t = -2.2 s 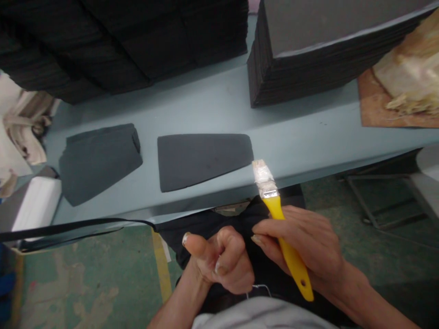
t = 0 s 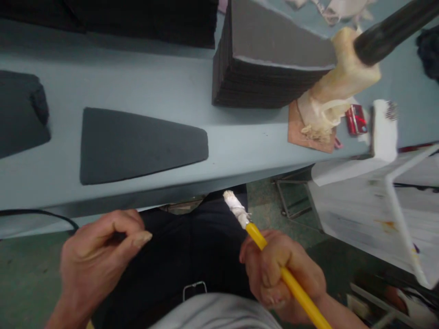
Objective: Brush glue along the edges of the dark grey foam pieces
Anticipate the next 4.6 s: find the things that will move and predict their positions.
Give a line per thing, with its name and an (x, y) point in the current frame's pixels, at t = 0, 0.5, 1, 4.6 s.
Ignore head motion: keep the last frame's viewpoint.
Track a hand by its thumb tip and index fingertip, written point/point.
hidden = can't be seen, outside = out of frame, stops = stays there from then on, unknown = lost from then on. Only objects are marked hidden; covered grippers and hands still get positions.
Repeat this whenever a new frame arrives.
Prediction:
yellow-handled glue brush: (273, 258) (246, 206) (246, 199) (362, 159)
left hand: (156, 224)/(140, 245) (183, 208)/(182, 208) (214, 209)/(203, 221) (255, 55)/(246, 17)
right hand: (258, 303)/(260, 291) (279, 191)/(255, 197) (258, 184)/(245, 194) (371, 161)/(349, 159)

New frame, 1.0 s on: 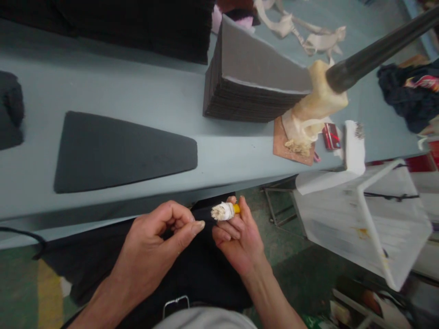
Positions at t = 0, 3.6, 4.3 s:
yellow-handled glue brush: (232, 209) (334, 174) (332, 181)
dark grey foam piece: (259, 62) (259, 62) (269, 56)
left hand: (199, 221)/(188, 233) (241, 78)/(233, 45) (262, 65)/(246, 59)
right hand: (243, 195)/(231, 205) (341, 176)/(325, 173) (334, 174)/(310, 174)

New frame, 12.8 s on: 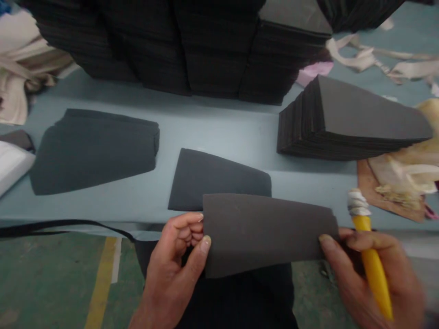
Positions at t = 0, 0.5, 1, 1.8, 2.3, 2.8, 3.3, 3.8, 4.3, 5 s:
yellow-handled glue brush: (369, 251) (346, 237) (313, 181) (315, 185) (311, 185) (311, 185) (309, 184) (305, 183) stops
dark grey foam piece: (266, 233) (249, 227) (224, 173) (224, 178) (223, 179) (221, 178) (221, 179) stops
left hand: (206, 235)/(198, 220) (201, 233)/(197, 226) (178, 173)/(178, 161) (181, 177)/(184, 168) (181, 176)/(184, 167) (180, 172)/(183, 166) (180, 174)/(183, 166) (181, 176)/(186, 167) (185, 179)/(186, 172) (186, 181)/(187, 175)
right hand: (320, 240)/(344, 248) (304, 227)/(323, 235) (276, 184)/(293, 187) (273, 191)/(281, 200) (273, 191)/(280, 200) (274, 190)/(281, 197) (274, 191)/(280, 198) (270, 192)/(275, 198) stops

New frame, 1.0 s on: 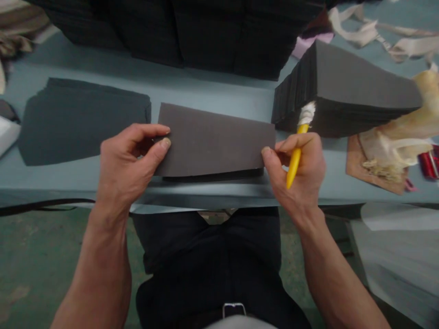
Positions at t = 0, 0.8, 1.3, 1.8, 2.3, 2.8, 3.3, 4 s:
yellow-handled glue brush: (299, 144) (301, 150) (297, 151) (297, 152) (296, 151) (292, 150) stops
dark grey foam piece: (214, 142) (215, 149) (214, 151) (212, 149) (212, 151) (212, 152) (213, 153) (215, 154)
left hand: (168, 142)/(168, 132) (172, 148)/(175, 140) (172, 148)/(175, 140) (170, 143)/(174, 139) (171, 145)/(175, 140) (172, 148)/(177, 141) (176, 151)/(178, 146) (177, 154)/(179, 149)
right hand: (264, 151)/(281, 153) (262, 161)/(270, 168) (262, 162)/(268, 168) (264, 161)/(270, 167) (263, 162)/(269, 168) (259, 163)/(264, 169) stops

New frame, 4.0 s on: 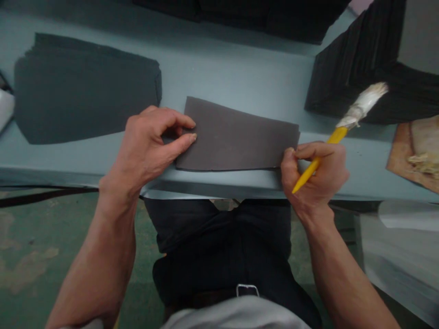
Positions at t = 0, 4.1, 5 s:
yellow-handled glue brush: (336, 137) (309, 143) (302, 144)
dark grey foam piece: (237, 138) (222, 138) (226, 140)
left hand: (193, 136)/(194, 131) (190, 136)/(182, 123) (190, 133)/(188, 129)
right hand: (287, 151)/(294, 157) (278, 163)/(277, 159) (282, 151)/(281, 159)

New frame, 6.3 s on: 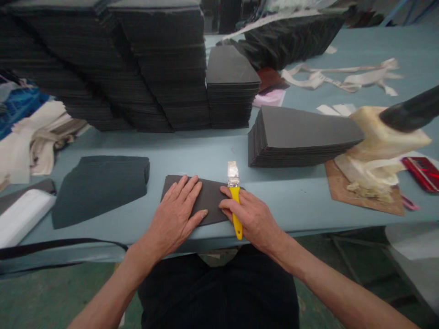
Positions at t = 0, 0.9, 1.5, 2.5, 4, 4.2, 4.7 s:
yellow-handled glue brush: (235, 198) (245, 204) (245, 206) (247, 207) (257, 189) (260, 190) (264, 194)
dark blue-grey fabric piece: (99, 188) (99, 188) (99, 188) (107, 194) (197, 205) stops
left hand: (203, 211)/(203, 184) (198, 209)/(190, 183) (169, 221)/(173, 200) (107, 201)/(110, 196) (159, 229)/(155, 212) (167, 231)/(160, 213) (174, 233)/(164, 214)
right hand: (223, 209)/(221, 208) (235, 211)/(230, 213) (236, 213)/(230, 214) (237, 215)/(233, 215) (235, 196)/(240, 202) (239, 198)/(243, 203) (246, 200)/(249, 204)

